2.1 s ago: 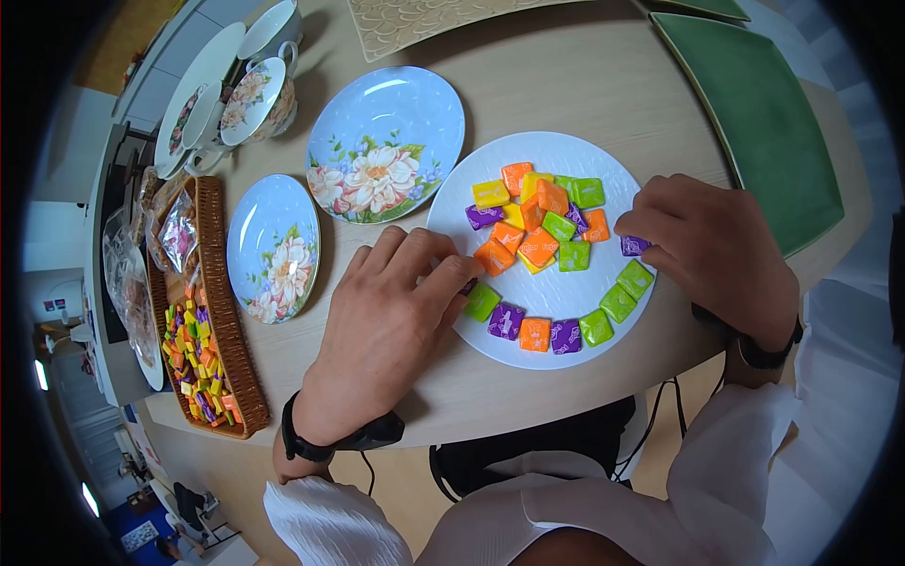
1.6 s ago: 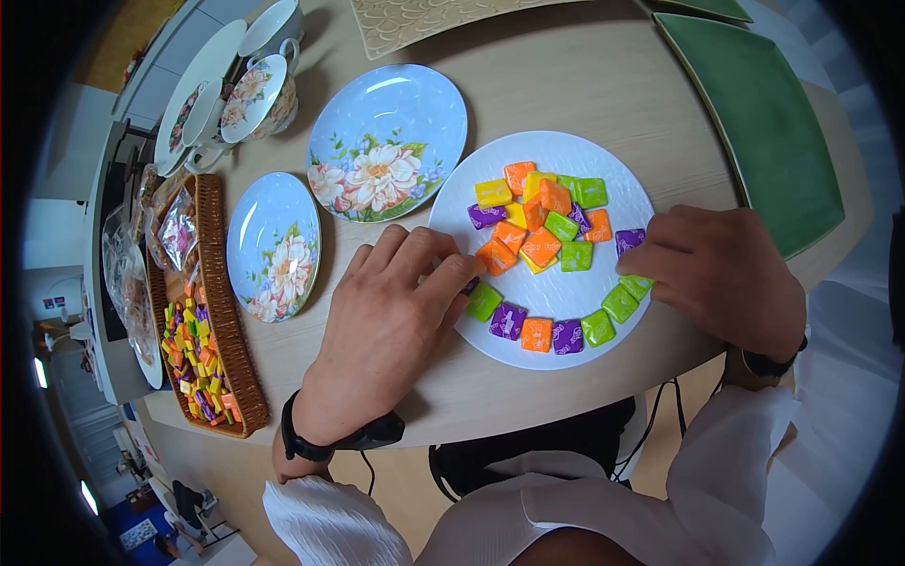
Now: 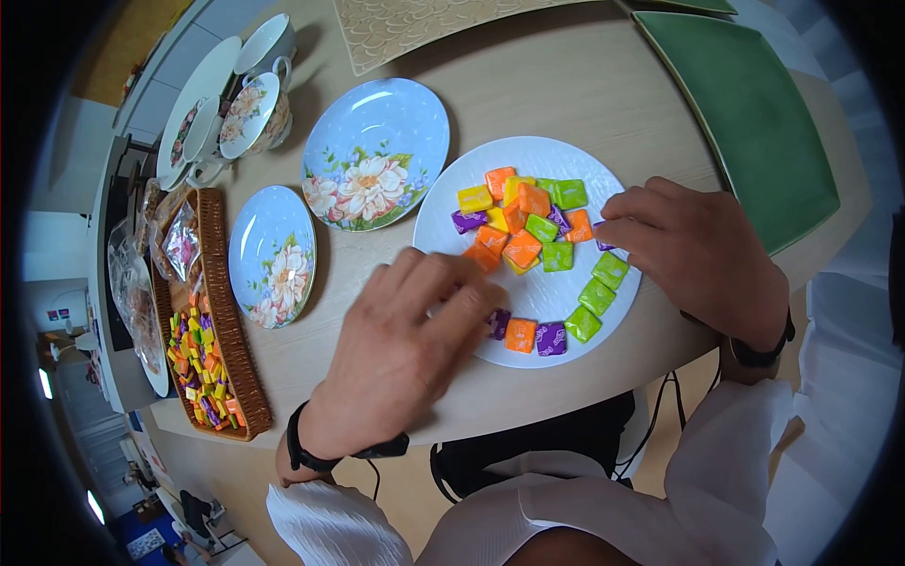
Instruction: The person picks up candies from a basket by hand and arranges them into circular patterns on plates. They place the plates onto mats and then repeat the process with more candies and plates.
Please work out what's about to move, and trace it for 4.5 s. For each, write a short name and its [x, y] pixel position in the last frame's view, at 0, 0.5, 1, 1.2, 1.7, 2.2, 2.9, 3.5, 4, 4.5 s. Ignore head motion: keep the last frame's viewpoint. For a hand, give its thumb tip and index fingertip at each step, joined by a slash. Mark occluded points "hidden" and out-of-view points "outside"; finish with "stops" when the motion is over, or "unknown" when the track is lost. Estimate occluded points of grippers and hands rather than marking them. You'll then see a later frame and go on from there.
purple wrapped candy: [456, 281] [466, 273] [466, 273] [466, 273] hidden hidden [473, 258] [468, 255] [472, 252] [459, 245]
green wrapped candy: [468, 301] [468, 301] hidden hidden hidden hidden [480, 300] [464, 277] stops
left hand: [461, 335]/[492, 302] [544, 380]/[579, 350] [533, 358]/[537, 315] [532, 359]/[540, 317] [505, 349]/[508, 312] [472, 342]/[496, 291] [435, 320]/[478, 278] [428, 274]/[446, 244] [426, 271]/[448, 235] [418, 299]/[415, 230]
right hand: [643, 250]/[619, 236] [644, 249]/[640, 243] [637, 246]/[631, 235] [636, 242]/[630, 232] [636, 240]/[632, 232] [638, 242]/[632, 230] [638, 242]/[633, 232] [639, 244]/[633, 232] [634, 251]/[622, 228] [637, 214]/[617, 176]

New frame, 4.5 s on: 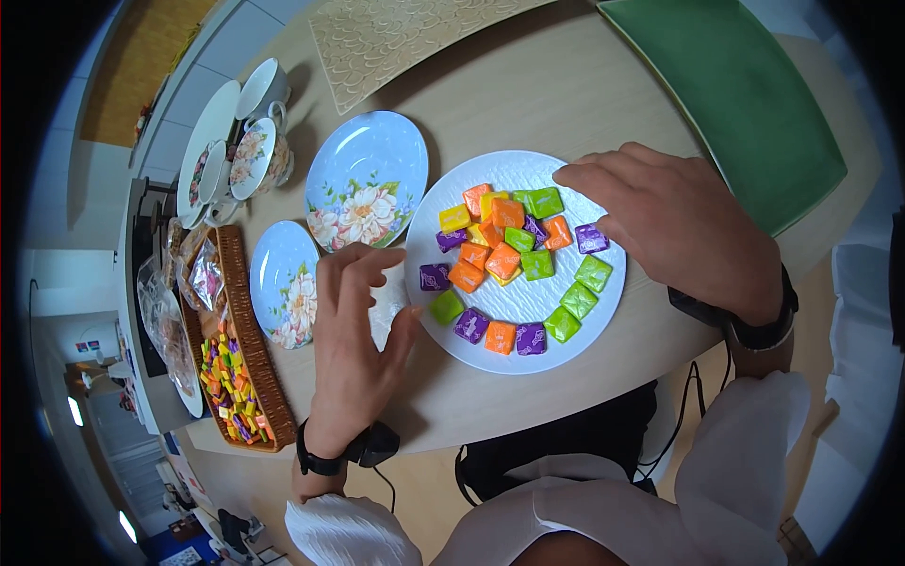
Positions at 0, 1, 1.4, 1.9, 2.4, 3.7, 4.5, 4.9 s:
white round plate: [515, 262] [508, 276] [514, 273] [511, 251] [498, 273] stops
purple wrapped candy: [451, 239] [451, 239] [451, 239] [451, 239] [451, 239] [534, 251] [566, 250] [535, 348]
yellow wrapped candy: [454, 218] [454, 218] [454, 218] [454, 218] [543, 308] [570, 278] [570, 278] [551, 282]
left hand: [409, 315]/[397, 255] [399, 309]/[368, 232] [409, 368]/[380, 286] [414, 350]/[376, 270] [442, 363]/[439, 334] [561, 479]/[567, 471] [549, 470]/[548, 462] [547, 470]/[549, 463]
right hand: [607, 215]/[581, 181] [646, 266]/[623, 224] [636, 262]/[598, 192] [642, 305]/[613, 224] [598, 328]/[576, 306] [585, 290]/[560, 260] [596, 260]/[559, 243] [573, 331]/[554, 317]

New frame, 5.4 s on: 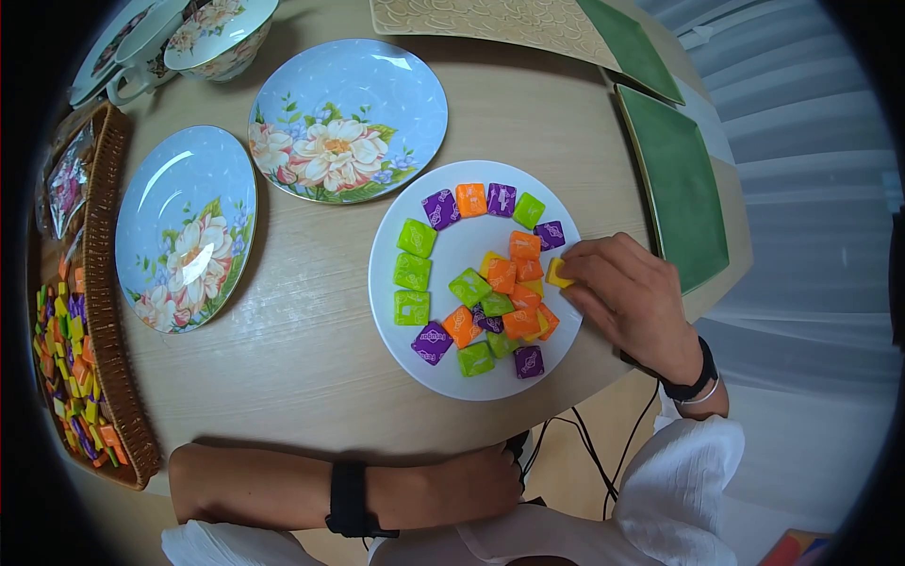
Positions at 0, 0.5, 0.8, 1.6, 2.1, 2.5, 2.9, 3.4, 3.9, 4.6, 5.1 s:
purple wrapped candy: [529, 362] [529, 362] [529, 362] [529, 362] [529, 362] [529, 362] [529, 362] [539, 348] [542, 347] stops
orange wrapped candy: [525, 246] [525, 246] [521, 245] [565, 304] [557, 291] [561, 286] [561, 286] [561, 286] [561, 286] [561, 286] hidden
orange wrapped candy: [520, 323] [520, 323] [520, 323] [520, 323] [520, 323] [520, 323] [520, 323] [520, 323] [520, 326] [573, 334] [581, 294]
yellow wrapped candy: [539, 327] [539, 327] [539, 327] [539, 327] [539, 327] [539, 327] [539, 327] [539, 327] [539, 327] [539, 327] [514, 365]
left hand: [480, 488]/[482, 480] [480, 490]/[481, 483] [479, 487]/[481, 479] [479, 487]/[481, 480] [474, 486]/[473, 478] [473, 486]/[475, 478] [473, 486]/[473, 478] [474, 486]/[473, 479] [476, 480]/[475, 472] [516, 510]/[523, 498] [467, 384]/[488, 366]
right hand: [578, 290]/[574, 274] [574, 277]/[566, 252] [564, 271]/[538, 245] [584, 315]/[577, 295] [571, 318]/[573, 302] [557, 339]/[559, 314] [572, 355]/[568, 330] [572, 366]/[556, 353] [526, 345]/[528, 314] [569, 352]/[583, 319] [544, 392]/[538, 385]

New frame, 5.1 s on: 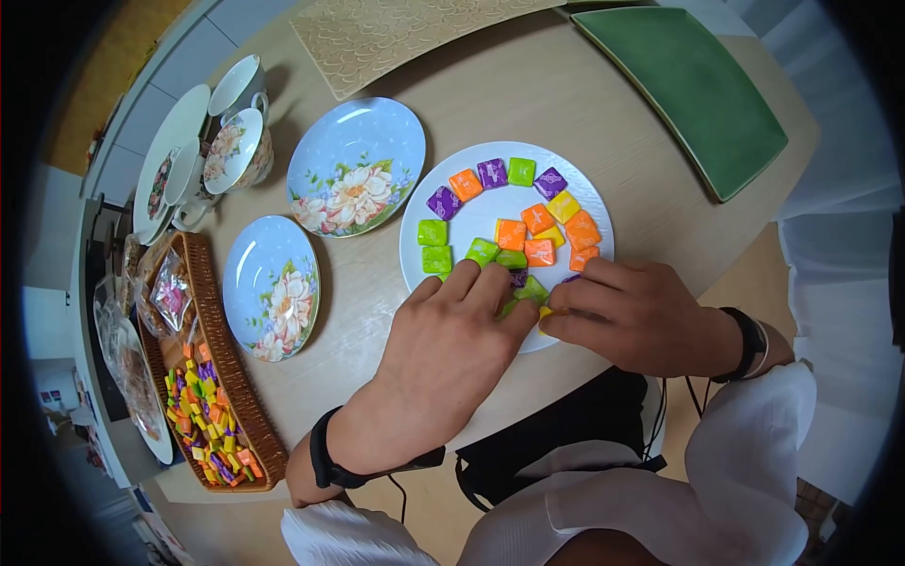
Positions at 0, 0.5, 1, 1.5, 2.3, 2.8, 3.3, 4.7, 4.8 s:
purple wrapped candy: [568, 280] hidden hidden hidden hidden hidden hidden [582, 300] [579, 300]
green wrapped candy: [512, 317] [515, 318] [519, 319] [493, 328] stops
green wrapped candy: [530, 291] [530, 291] [530, 291] hidden hidden [515, 299] [523, 323] stops
left hand: [494, 338]/[509, 318] [487, 333]/[504, 312] [496, 329]/[492, 312] [470, 318]/[464, 302] [467, 329]/[479, 310] [446, 342]/[470, 316] [453, 334]/[468, 315] [440, 326]/[453, 305] [443, 326]/[455, 305]
right hand: [580, 333]/[569, 326] [573, 329]/[575, 320] [576, 320]/[574, 297] [553, 298]/[553, 287] [546, 290]/[536, 278] [542, 298]/[536, 284] [563, 315]/[566, 309] [601, 304]/[584, 293] [596, 301]/[576, 291]

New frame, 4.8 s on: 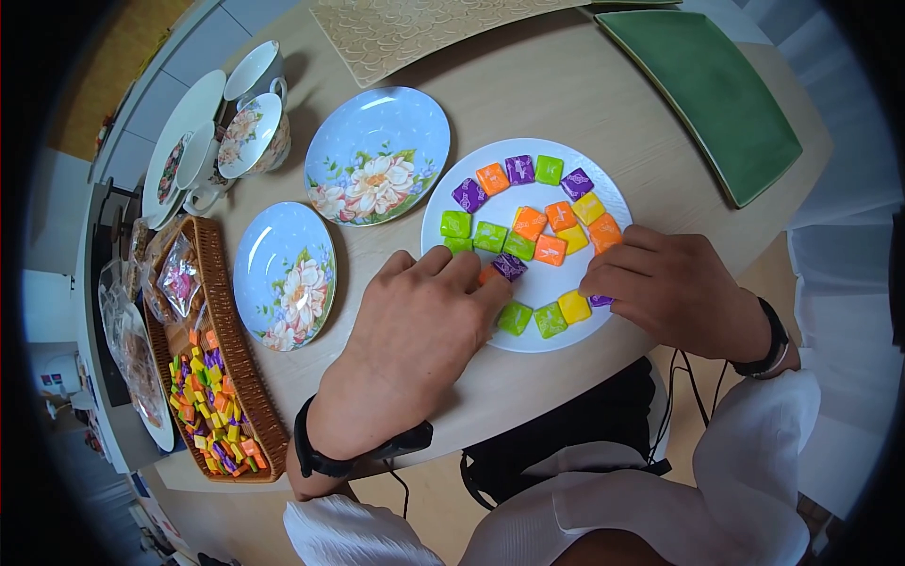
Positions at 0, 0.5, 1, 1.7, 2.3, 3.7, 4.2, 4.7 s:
left hand: [465, 319]/[479, 298] [453, 317]/[477, 291] [455, 314]/[481, 287] [465, 333]/[486, 290] [446, 291]/[455, 270] [496, 285]/[480, 275] [493, 271]/[477, 257] [373, 276]/[348, 218]
right hand: [617, 300]/[599, 289] [617, 295]/[589, 289] [608, 295]/[582, 287] [611, 285]/[595, 268] [666, 250]/[665, 244] [664, 236]/[661, 232] [650, 251]/[648, 244] [627, 260]/[610, 249]

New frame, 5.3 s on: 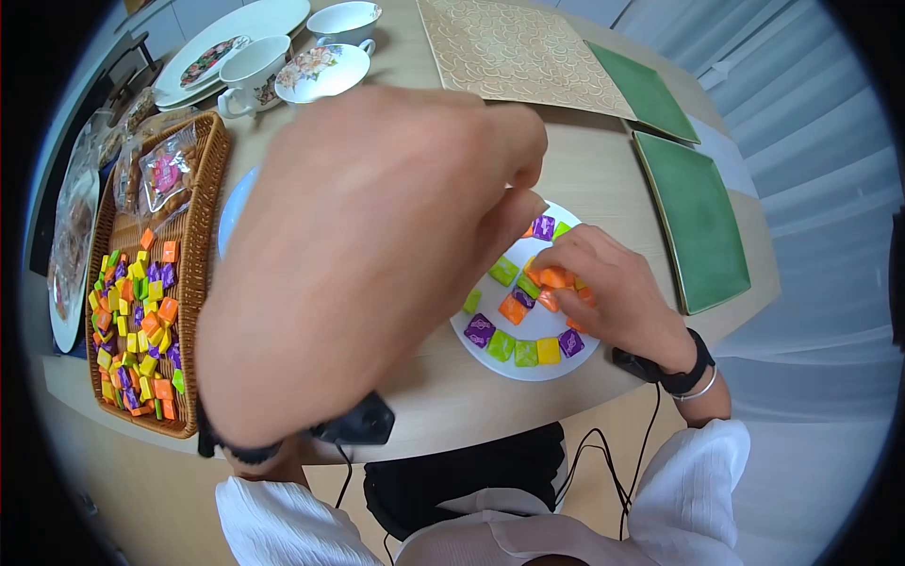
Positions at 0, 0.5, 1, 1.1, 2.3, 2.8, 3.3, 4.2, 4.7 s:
orange wrapped candy: [549, 299] [549, 299] [549, 299] [549, 299] [550, 315] [551, 318] [553, 323] [556, 297] [558, 294]
left hand: [477, 209]/[501, 179] [488, 261]/[501, 245] [493, 267]/[501, 254] [492, 268]/[500, 254] [508, 309]/[506, 263] [512, 311]/[511, 261] stops
right hand: [560, 290]/[547, 267] [583, 303]/[579, 281] [577, 312]/[575, 297] [579, 310]/[578, 295] [567, 319]/[573, 298] [556, 327]/[560, 296] [562, 326]/[569, 315] [572, 303]/[568, 284] [571, 302]/[568, 282]

